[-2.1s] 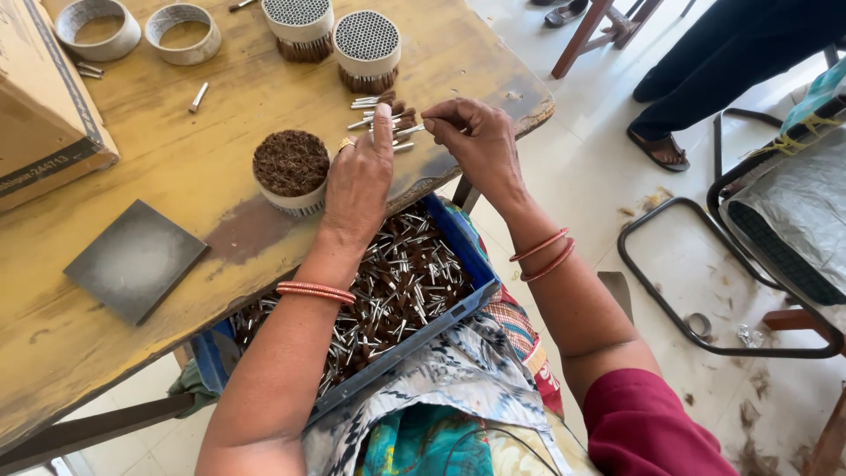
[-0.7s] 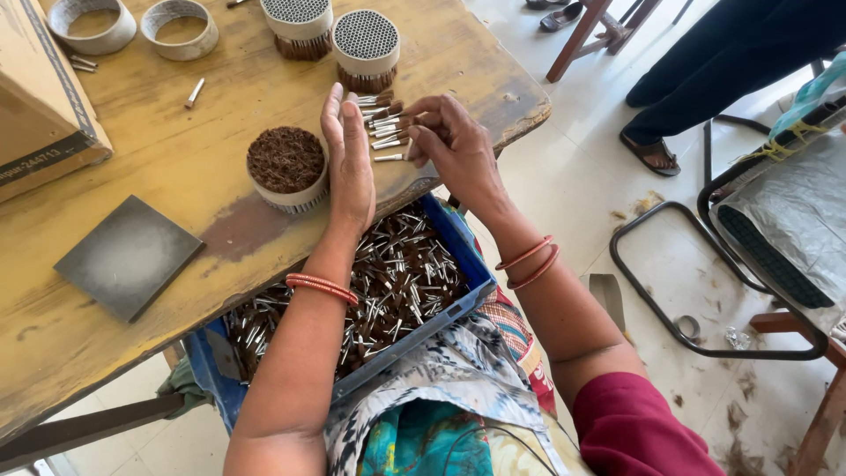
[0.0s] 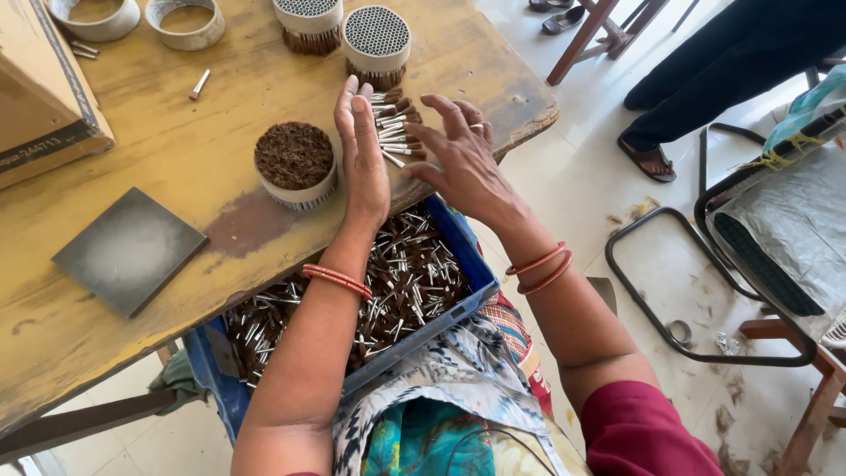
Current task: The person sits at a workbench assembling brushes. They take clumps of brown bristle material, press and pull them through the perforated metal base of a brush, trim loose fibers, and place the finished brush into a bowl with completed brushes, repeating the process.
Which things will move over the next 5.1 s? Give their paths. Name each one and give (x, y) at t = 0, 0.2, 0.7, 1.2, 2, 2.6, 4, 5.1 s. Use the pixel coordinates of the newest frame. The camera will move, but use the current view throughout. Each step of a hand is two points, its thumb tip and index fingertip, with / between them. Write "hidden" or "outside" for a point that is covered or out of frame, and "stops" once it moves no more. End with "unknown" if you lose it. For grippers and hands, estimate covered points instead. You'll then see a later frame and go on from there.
small bunch of metal-ferruled brush heads: (398, 148) (396, 150) (387, 156) (376, 169) hidden hidden hidden hidden
left hand: (349, 109)/(348, 78) (351, 113)/(349, 84) (400, 172)/(376, 132) (269, 147)/(254, 114) (353, 199)/(280, 100) (364, 208)/(274, 96) (338, 208)/(225, 113) (320, 202)/(246, 112)
right hand: (411, 174)/(408, 127) (411, 164)/(404, 145) (402, 159)/(399, 146) (385, 159)/(370, 160) (347, 180)/(325, 179) (348, 179)/(335, 184) (294, 215)/(274, 116) (334, 201)/(288, 148)

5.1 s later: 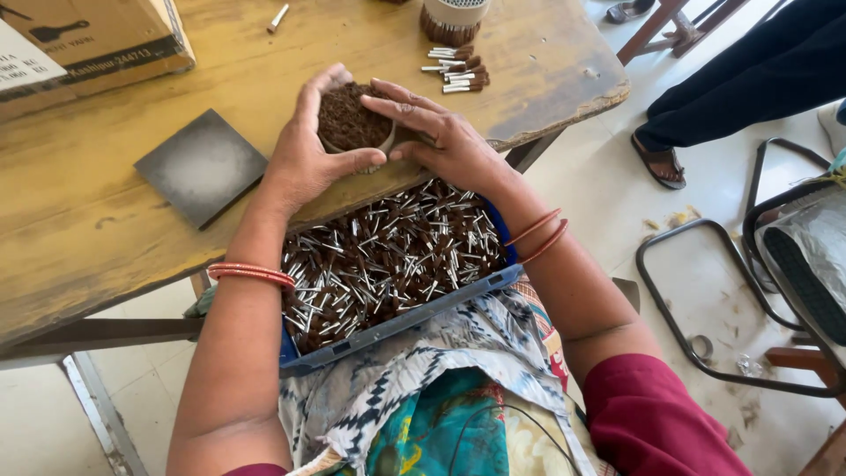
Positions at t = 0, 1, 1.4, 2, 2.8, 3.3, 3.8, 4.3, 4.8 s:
ring-bound bundle of brown brush heads: (354, 122) (356, 124) (341, 117) (346, 128) (343, 134) (351, 156) (333, 125) (330, 158) (337, 122)
left hand: (386, 156)/(327, 58) (390, 164)/(308, 55) (377, 155)/(271, 57) (386, 169)/(278, 59) (344, 161)/(317, 100) (360, 198)/(319, 114) (325, 163)/(317, 91) (314, 137)/(305, 137) (325, 169)/(320, 88)
right hand: (398, 159)/(365, 99) (357, 166)/(349, 66) (436, 52)/(390, 34) (344, 178)/(339, 45) (364, 173)/(338, 83) (375, 199)/(348, 100) (349, 165)/(326, 80) (347, 195)/(310, 109) (353, 163)/(324, 73)

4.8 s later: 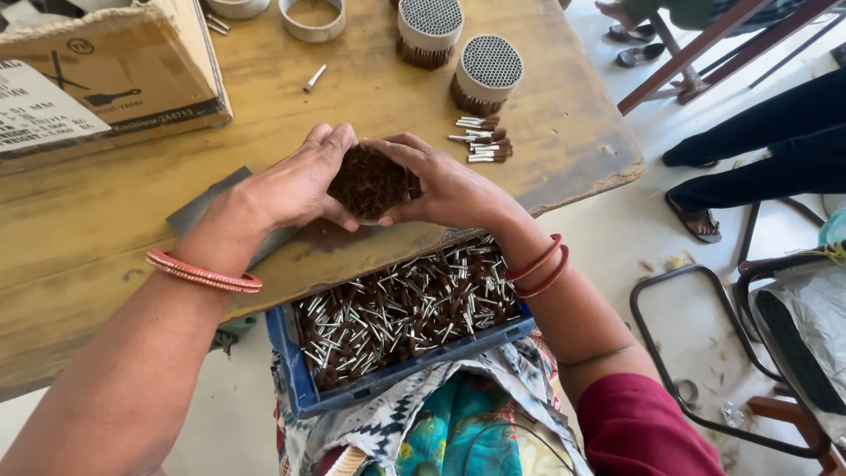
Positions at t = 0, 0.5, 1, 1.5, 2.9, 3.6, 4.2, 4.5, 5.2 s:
ring-bound bundle of brown brush heads: (371, 182) (385, 207) (383, 191) (382, 202) (244, 220) (283, 237) (287, 243) (267, 212) (294, 239)
left hand: (355, 224)/(355, 147) (363, 239)/(364, 156) (374, 235)/(370, 158) (365, 242)/(352, 183) (294, 246)/(201, 175) (322, 261)/(222, 200) (321, 269)/(253, 202) (319, 244)/(243, 201) (328, 265)/(261, 211)
right hand: (387, 226)/(365, 141) (401, 249)/(383, 169) (396, 235)/(379, 147) (412, 225)/(395, 158) (417, 356)/(392, 333) (400, 226)/(395, 200) stops

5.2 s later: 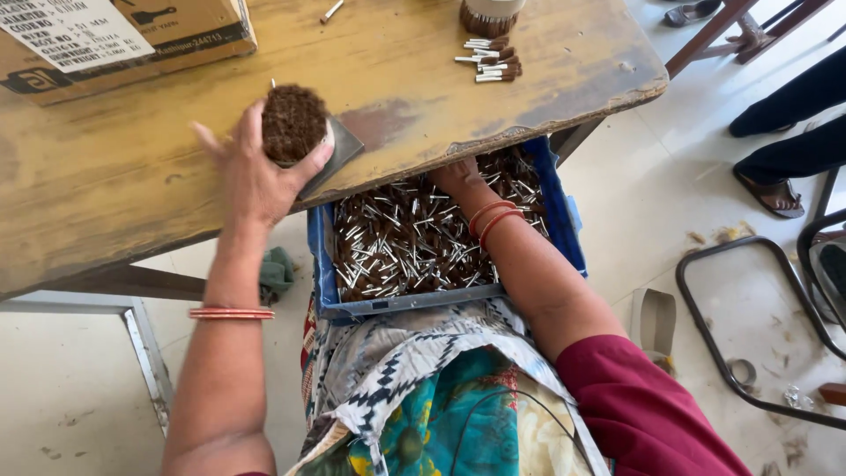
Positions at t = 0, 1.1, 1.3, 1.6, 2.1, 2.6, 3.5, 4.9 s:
ring-bound bundle of brown brush heads: (296, 127) (212, 105) (300, 131) (280, 114) (225, 78) (279, 112) (241, 81) (283, 96)
left hand: (328, 155)/(266, 96) (325, 148)/(221, 60) (333, 155)/(261, 90) (321, 135)/(242, 87) (330, 134)/(230, 43) (327, 147)/(251, 93) (319, 129)/(213, 40) (275, 120)/(234, 59)

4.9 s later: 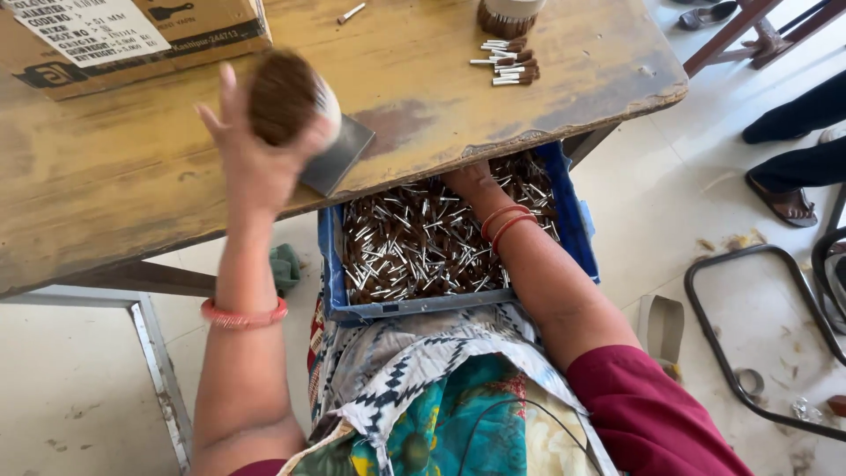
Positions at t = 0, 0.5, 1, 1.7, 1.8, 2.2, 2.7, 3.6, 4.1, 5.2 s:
ring-bound bundle of brown brush heads: (291, 102) (306, 116) (308, 132) (315, 122) (312, 113) (303, 118) (302, 105) (321, 131) (383, 70) outside
empty beige ring: outside outside outside outside outside outside outside outside outside (413, 110)
left hand: (281, 128)/(242, 63) (355, 169)/(287, 80) (348, 171)/(269, 93) (352, 159)/(281, 81) (361, 159)/(299, 84) (347, 153)/(264, 85) (337, 139)/(268, 91) (278, 124)/(293, 95) (362, 37)/(369, 47) (422, 160)/(389, 85)
right hand: (431, 154)/(429, 133) (430, 154)/(427, 132) (429, 151)/(425, 130) (431, 151)/(429, 130) (432, 149)/(429, 127) (433, 149)/(430, 127) (431, 151)/(428, 133) (416, 209)/(415, 176) (386, 231)/(369, 217) (404, 240)/(389, 232)

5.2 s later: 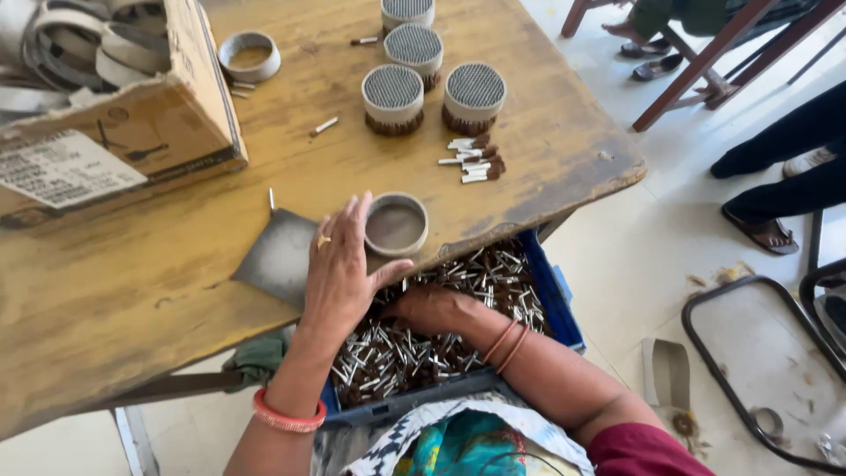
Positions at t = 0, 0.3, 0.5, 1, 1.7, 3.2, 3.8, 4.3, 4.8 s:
handful of loose brush heads: hidden hidden hidden (432, 281) (434, 312) (461, 309) (451, 302) (437, 317) (442, 322)
left hand: (408, 271)/(369, 209) (388, 270)/(337, 202) (462, 319)/(451, 292) (440, 293)/(417, 265) (437, 346)/(433, 326) (463, 335)/(457, 312) (458, 321)/(447, 286) (444, 292)/(448, 282) (452, 303)/(452, 298)
right hand: (398, 331)/(382, 324) (439, 288)/(438, 267) (453, 265)/(466, 241) (435, 274)/(438, 257) (451, 349)/(450, 319) (455, 329)/(447, 295) (447, 318)/(453, 274) (452, 324)/(448, 309) (473, 300)/(465, 291)

